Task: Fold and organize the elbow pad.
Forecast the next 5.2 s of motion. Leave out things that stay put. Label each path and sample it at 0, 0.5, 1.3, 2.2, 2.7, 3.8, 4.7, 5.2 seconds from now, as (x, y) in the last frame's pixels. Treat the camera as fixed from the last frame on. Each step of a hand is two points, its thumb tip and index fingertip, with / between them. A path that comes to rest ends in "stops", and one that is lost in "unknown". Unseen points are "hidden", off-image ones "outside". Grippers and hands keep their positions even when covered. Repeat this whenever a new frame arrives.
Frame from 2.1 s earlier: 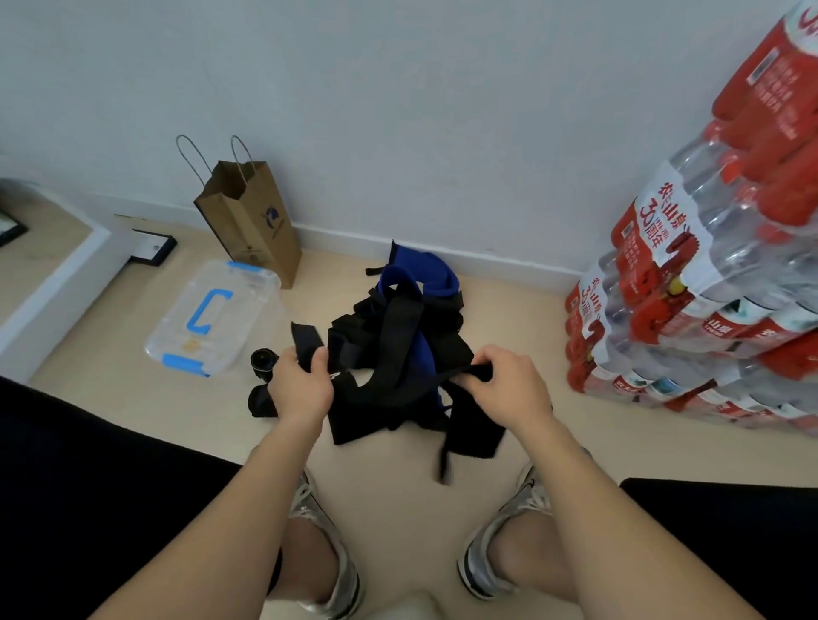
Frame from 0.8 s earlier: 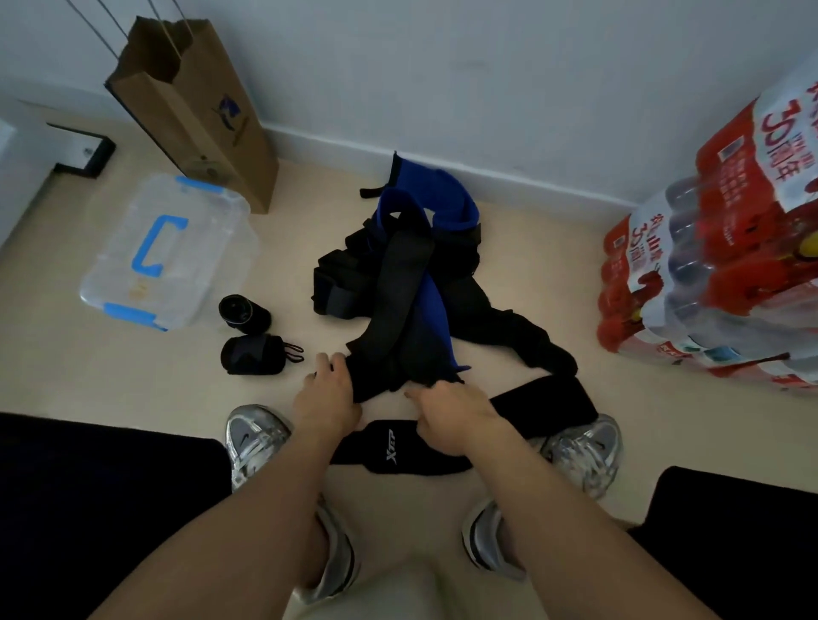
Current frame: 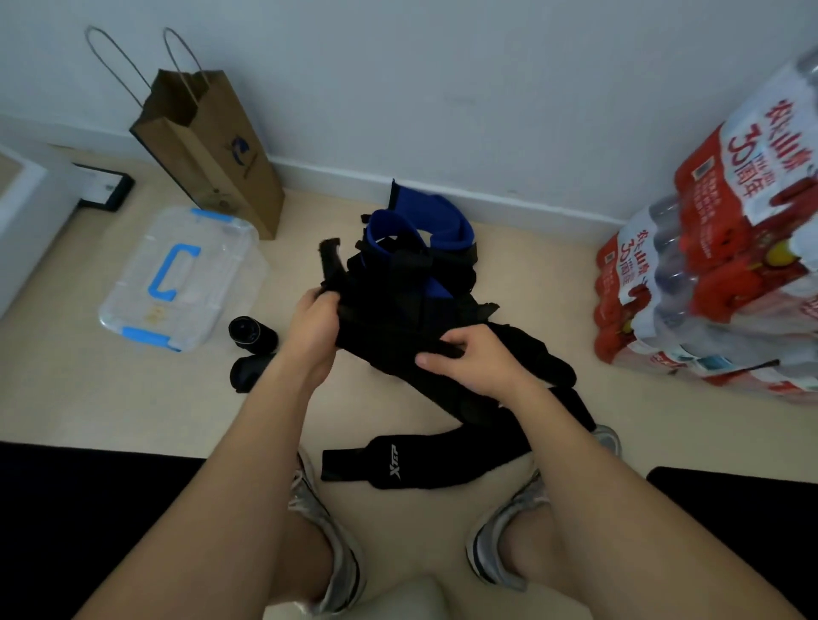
black wrap with small white lettering: (396, 345) (409, 343) (402, 397) (410, 342) (340, 361) stops
black elastic wrap: (530, 352) (524, 345) (516, 338) (552, 255) (487, 302) (480, 239) (478, 266) (512, 351)
blue elastic wrap: (403, 256) (403, 256) (403, 256) (403, 256) (403, 256) (403, 256) (412, 278) (418, 288)
black wrap with velcro tab: (354, 299) (354, 299) (354, 299) (354, 299) (354, 304) (353, 293) (360, 272) (360, 272)
left hand: (335, 292)/(346, 288) (353, 337)/(350, 329) (413, 428)/(428, 382) (393, 364)/(402, 345) (348, 326)/(316, 303) (358, 296)/(329, 294) (417, 333)/(421, 279) (418, 353)/(431, 303)
right hand: (417, 363)/(425, 362) (507, 359)/(504, 344) (520, 362)/(517, 356) (540, 279)/(515, 266) (499, 318)/(484, 304) (506, 232)/(502, 235) (479, 265)/(471, 244) (462, 279)/(447, 222)

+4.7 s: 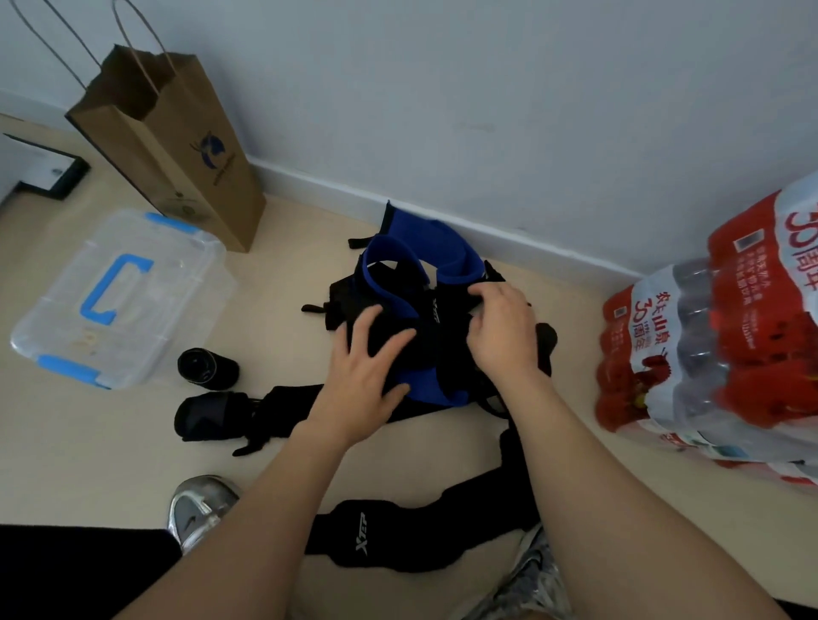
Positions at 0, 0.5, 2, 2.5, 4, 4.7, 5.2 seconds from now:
black Xtep elbow wrap: (435, 313) (432, 296) (433, 348) (377, 374) (412, 303) (411, 325) (427, 249)
black elastic wrap: (492, 352) (520, 427) stops
blue elastic wrap: (403, 326) (406, 325) (396, 463) stops
blue elastic wrap with label: (437, 245) (437, 245) (465, 395) (525, 358) (529, 398) stops
left hand: (403, 386)/(413, 325) (402, 404)/(422, 348) (406, 328)/(418, 321) (384, 332)/(385, 339) (384, 319)/(399, 297) (384, 311)/(413, 310) (355, 196)/(391, 194)
right hand: (481, 313)/(474, 287) (458, 320)/(448, 254) (493, 365)/(479, 345) (565, 324)/(574, 298) (453, 303)/(440, 263) (525, 286)/(507, 299) (459, 366)/(460, 276)

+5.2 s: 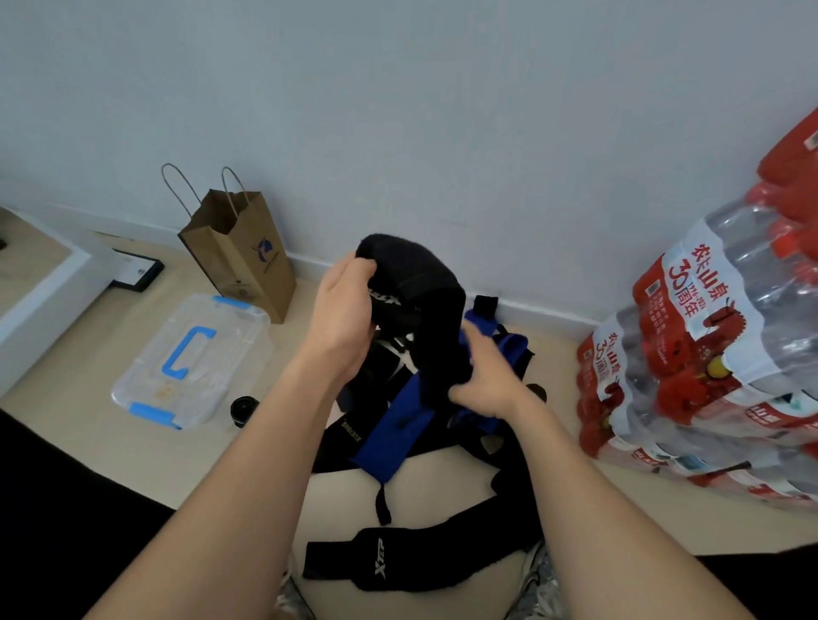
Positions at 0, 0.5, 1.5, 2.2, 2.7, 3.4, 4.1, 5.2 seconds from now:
black Xtep elbow wrap: (437, 554) (437, 554) (444, 549) (452, 552) (422, 594) (447, 300) (441, 155) (442, 68)
black Xtep elbow wrap: (415, 300) (405, 357) outside (594, 564) (605, 585) (560, 407) (553, 289) (489, 219)
left hand: (370, 272)/(392, 270) (415, 333)/(436, 333) (415, 576)/(419, 530) (466, 551)/(481, 540) (487, 525)/(446, 522) (445, 214)/(409, 198) (456, 144)/(434, 116) (450, 153)/(486, 78)
right hand: (449, 392)/(446, 325) (448, 309)/(425, 309) outside (547, 551)/(601, 552) (618, 445)/(613, 441) (461, 263)/(513, 306) (545, 143)/(504, 164) (529, 94)/(525, 81)

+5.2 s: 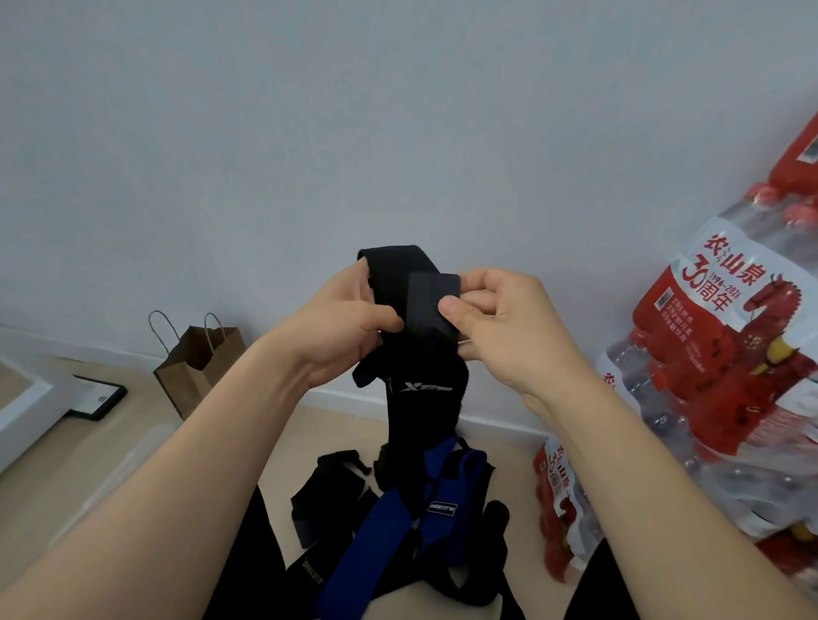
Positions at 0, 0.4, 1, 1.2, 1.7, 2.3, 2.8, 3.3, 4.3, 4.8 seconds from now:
black Xtep elbow wrap: (387, 275) (403, 270) (369, 369) (362, 401) (457, 434) (509, 402) (509, 453) (506, 392) (446, 457) (433, 390)
black Xtep elbow wrap: (426, 384) (431, 383) (434, 388) (433, 399) (423, 405) (419, 453) (432, 504) (392, 594) hidden hidden
left hand: (395, 333)/(419, 280) (404, 341)/(446, 282) (396, 294)/(409, 301) (401, 306)/(400, 323) (388, 380)/(440, 325) (426, 416)/(419, 428) (453, 413)/(467, 415) (416, 522)/(421, 524) (432, 393)/(435, 386) (427, 326)/(440, 319)
right hand: (447, 298)/(444, 290) (449, 285)/(454, 288) (403, 317)/(414, 355) (406, 337)/(415, 364) (431, 323)/(444, 361) (474, 365)/(456, 371) (468, 387)/(446, 403) (511, 373)/(484, 350) (444, 399)/(428, 400) (471, 326)/(456, 316)

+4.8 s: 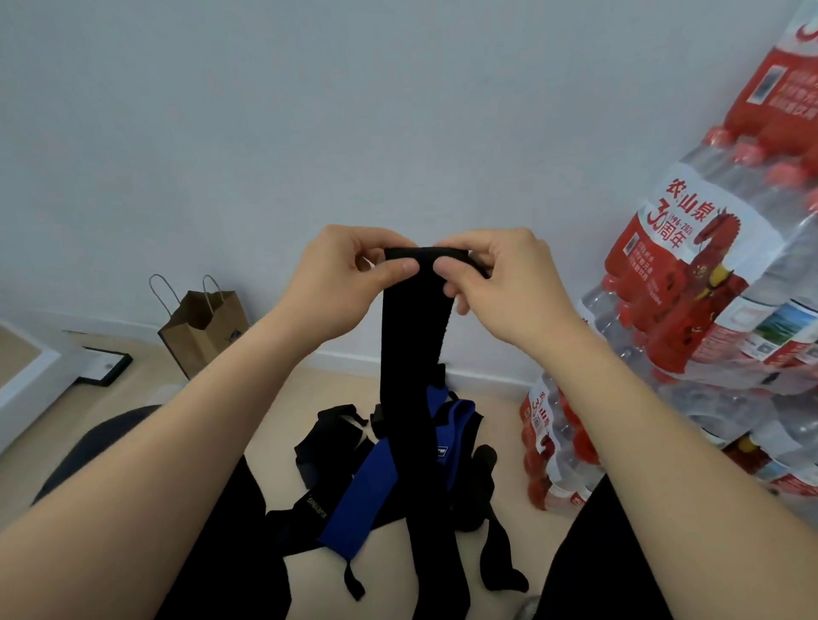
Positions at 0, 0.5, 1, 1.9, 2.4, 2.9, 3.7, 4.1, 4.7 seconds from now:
black Xtep elbow wrap: (414, 320) (409, 316) (408, 336) (407, 341) (410, 334) (417, 326) (417, 329) (413, 313) (408, 322)
left hand: (407, 263)/(418, 255) (398, 255)/(409, 263) (400, 283)/(394, 289) (405, 313)/(405, 284) (407, 301)/(410, 280) (399, 291)/(422, 280) (411, 293)/(410, 280) (405, 287)/(404, 273) (405, 307)/(403, 267)
right hand: (446, 262)/(433, 254) (436, 262)/(415, 248) (424, 287)/(430, 288) (423, 307)/(415, 299) (432, 294)/(428, 291) (434, 277)/(440, 301) (425, 278)/(430, 277) (429, 283)/(418, 266) (427, 298)/(424, 275)

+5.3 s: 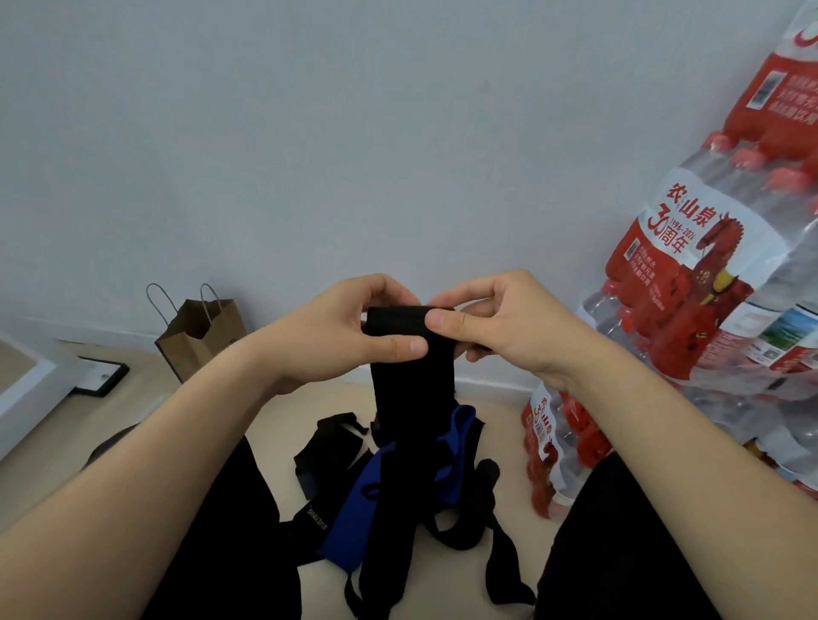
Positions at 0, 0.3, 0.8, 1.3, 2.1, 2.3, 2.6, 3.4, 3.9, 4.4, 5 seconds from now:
black Xtep elbow wrap: (412, 358) (408, 368) (410, 370) (407, 390) (400, 429) (399, 422) (408, 406) (411, 414) (411, 411) (402, 422) (401, 442)
left hand: (419, 341)/(417, 316) (411, 361)/(411, 334) (406, 380)/(418, 357) (402, 421)/(398, 378) (395, 474)/(401, 415) (390, 478)/(392, 387) (384, 474)/(392, 390) (398, 435)/(404, 408) (408, 441)/(414, 429) (401, 434)/(407, 431) (406, 462)/(406, 429)
right hand: (432, 315)/(431, 310) (422, 331)/(433, 319) (413, 363)/(421, 330) (409, 410)/(415, 378) (400, 448)/(416, 414) (398, 434)/(415, 411) (412, 412)/(426, 400) (420, 412)/(425, 402) (419, 390)/(435, 428) (408, 416)/(427, 435) (412, 447)/(419, 436)

